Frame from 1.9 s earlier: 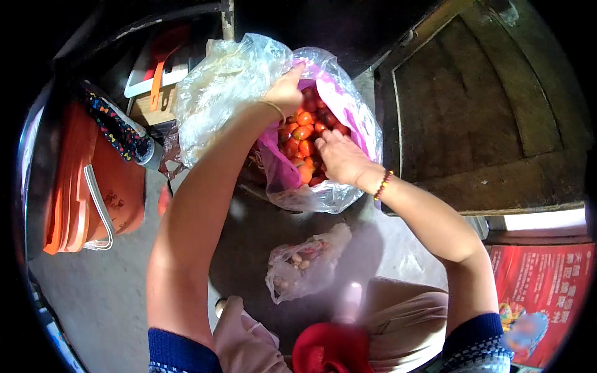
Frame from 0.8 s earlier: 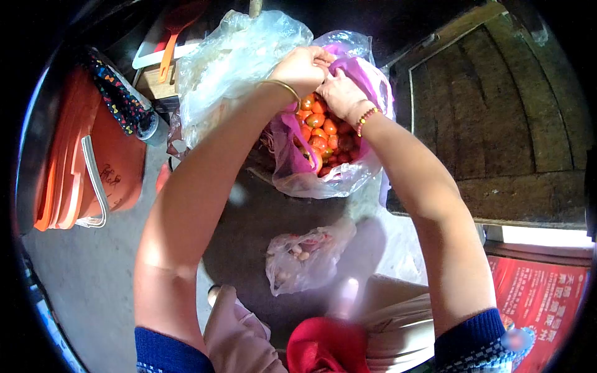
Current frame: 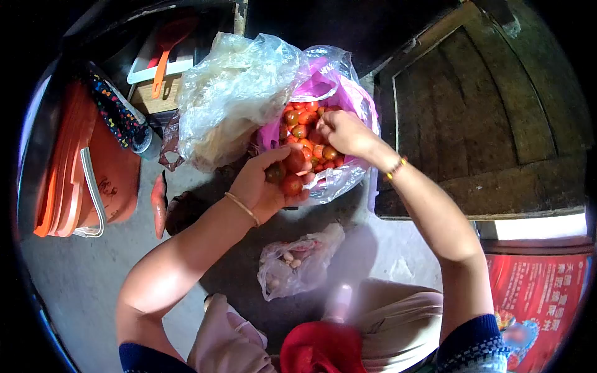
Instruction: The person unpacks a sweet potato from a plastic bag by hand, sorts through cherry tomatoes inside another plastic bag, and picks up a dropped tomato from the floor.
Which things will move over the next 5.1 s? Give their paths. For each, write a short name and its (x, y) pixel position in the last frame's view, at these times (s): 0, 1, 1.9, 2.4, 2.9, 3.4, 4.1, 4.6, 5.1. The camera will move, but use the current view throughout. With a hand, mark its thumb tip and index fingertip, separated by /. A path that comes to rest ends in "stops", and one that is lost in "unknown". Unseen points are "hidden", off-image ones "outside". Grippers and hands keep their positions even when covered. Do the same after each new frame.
handful of cherry tomatoes: (288, 173) (265, 207) hidden hidden hidden hidden hidden hidden hidden
handful of cherry tomatoes: hidden (302, 114) (59, 81) hidden hidden hidden hidden hidden hidden
handful of cherry tomatoes: hidden hidden hidden hidden hidden hidden hidden (300, 95) (269, 129)
left hand: (282, 148)/(296, 149) (259, 185)/(284, 185) unknown
right hand: (322, 126)/(319, 122) (298, 124)/(291, 105) unknown

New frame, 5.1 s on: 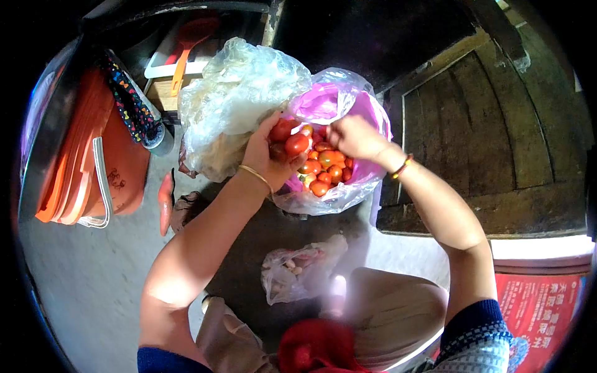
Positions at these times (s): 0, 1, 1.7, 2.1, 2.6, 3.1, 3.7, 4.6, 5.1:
single cherry tomato: hidden hidden hidden hidden (100, 236) (71, 296) stops
handful of cherry tomatoes: (288, 140) (275, 194) (272, 220) (54, 169) hidden hidden hidden hidden hidden
handful of cherry tomatoes: hidden hidden hidden (327, 120) (102, 63) hidden hidden hidden hidden
left hand: (274, 114)/(293, 120) (255, 163)/(286, 172) (254, 182)/(281, 203) unknown
right hand: (332, 140)/(325, 130) (318, 147)/(312, 137) (317, 144)/(318, 132) (323, 132)/(324, 118) (107, 29)/(101, 52) unknown

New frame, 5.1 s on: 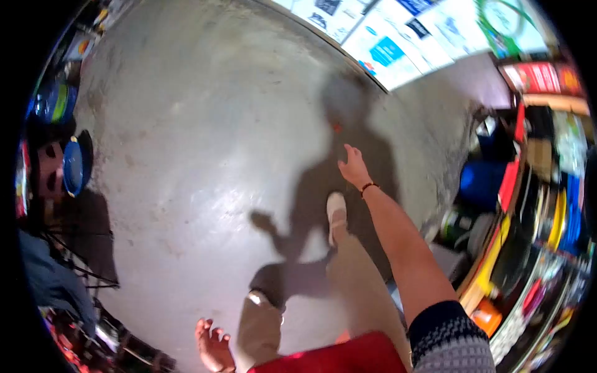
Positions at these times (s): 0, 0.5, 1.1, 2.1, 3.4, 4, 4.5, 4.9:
single cherry tomato: (337, 127) (349, 121) hidden hidden hidden hidden hidden hidden
left hand: (202, 330)/(204, 320) (290, 282)/(293, 278) outside outside outside stops
right hand: (341, 161)/(347, 145) (330, 132)/(330, 127) outside outside outside stops

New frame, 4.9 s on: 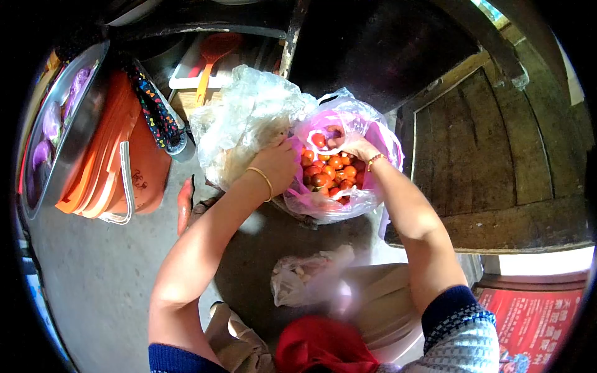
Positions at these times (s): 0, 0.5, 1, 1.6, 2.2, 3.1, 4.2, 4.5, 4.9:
handful of cherry tomatoes: (322, 139) (311, 140) (316, 137) (308, 164) (265, 175) (288, 185) (293, 167) (295, 163) (292, 169)
left hand: (292, 170)/(290, 167) (290, 172)/(288, 169) (292, 169)/(291, 163) (288, 144)/(314, 149) (287, 179)/(279, 172) (306, 153)/(305, 161) (316, 184)/(305, 166) (300, 170)/(285, 153) (296, 175)/(287, 156)
right hand: (326, 144)/(327, 140) (315, 158)/(310, 148) (311, 156)/(314, 143) (310, 158)/(302, 157) (301, 135)/(295, 132) (331, 128)/(321, 129) (326, 148)/(319, 141) (317, 153)/(305, 149) (336, 153)/(329, 143)

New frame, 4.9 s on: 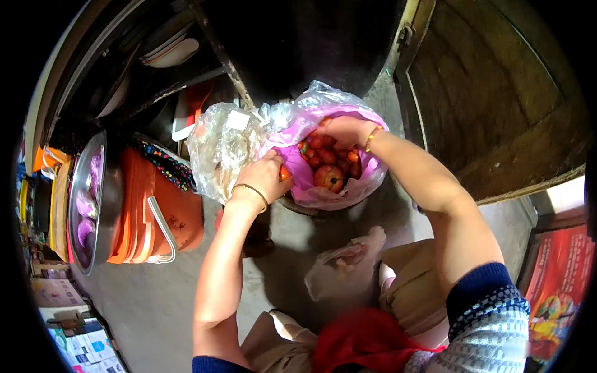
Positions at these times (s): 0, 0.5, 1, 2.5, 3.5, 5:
pink plastic bag of tomatoes: (326, 157) (326, 155) (309, 163) (329, 156) stops
handful of cherry tomatoes: (284, 173) (284, 168) (255, 201) hidden hidden hidden
left hand: (288, 178)/(277, 164) (290, 174)/(283, 162) (259, 169)/(265, 176) (289, 173)/(289, 170) (289, 179)/(292, 176) (280, 159)/(283, 150)
right hand: (332, 143)/(323, 137) (322, 133)/(325, 133) (316, 148)/(314, 143) (309, 146)/(308, 138) (323, 164)/(314, 153) (317, 155)/(315, 150)

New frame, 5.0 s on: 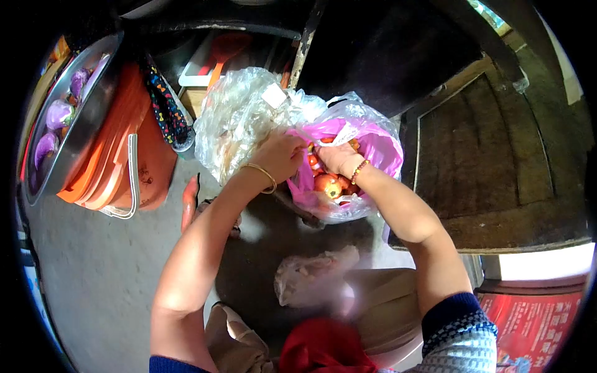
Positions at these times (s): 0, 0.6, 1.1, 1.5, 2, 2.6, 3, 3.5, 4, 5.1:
pink plastic bag of tomatoes: (343, 166) (320, 179) (331, 173) (344, 168) (353, 160) (351, 159) (347, 159) (349, 159) (337, 164) (344, 172)
handful of cherry tomatoes: (326, 143) (203, 100) hidden hidden hidden hidden hidden hidden hidden hidden
left hand: (301, 152)/(306, 144) (254, 160)/(256, 157) (272, 162)/(275, 148) (296, 141)/(291, 130) (304, 110)/(310, 112) (305, 111)/(311, 111) (298, 115)/(303, 115) (298, 120)/(304, 120) (350, 183)/(348, 151) (345, 238)/(348, 232)
right hand: (324, 161)/(322, 155) (190, 71)/(174, 88) (178, 79)/(181, 95) (330, 157)/(327, 156) (328, 135)/(322, 135) (308, 148)/(309, 130) (320, 152)/(322, 144) (324, 149)/(324, 144) (350, 161)/(345, 157) (374, 162)/(363, 155)

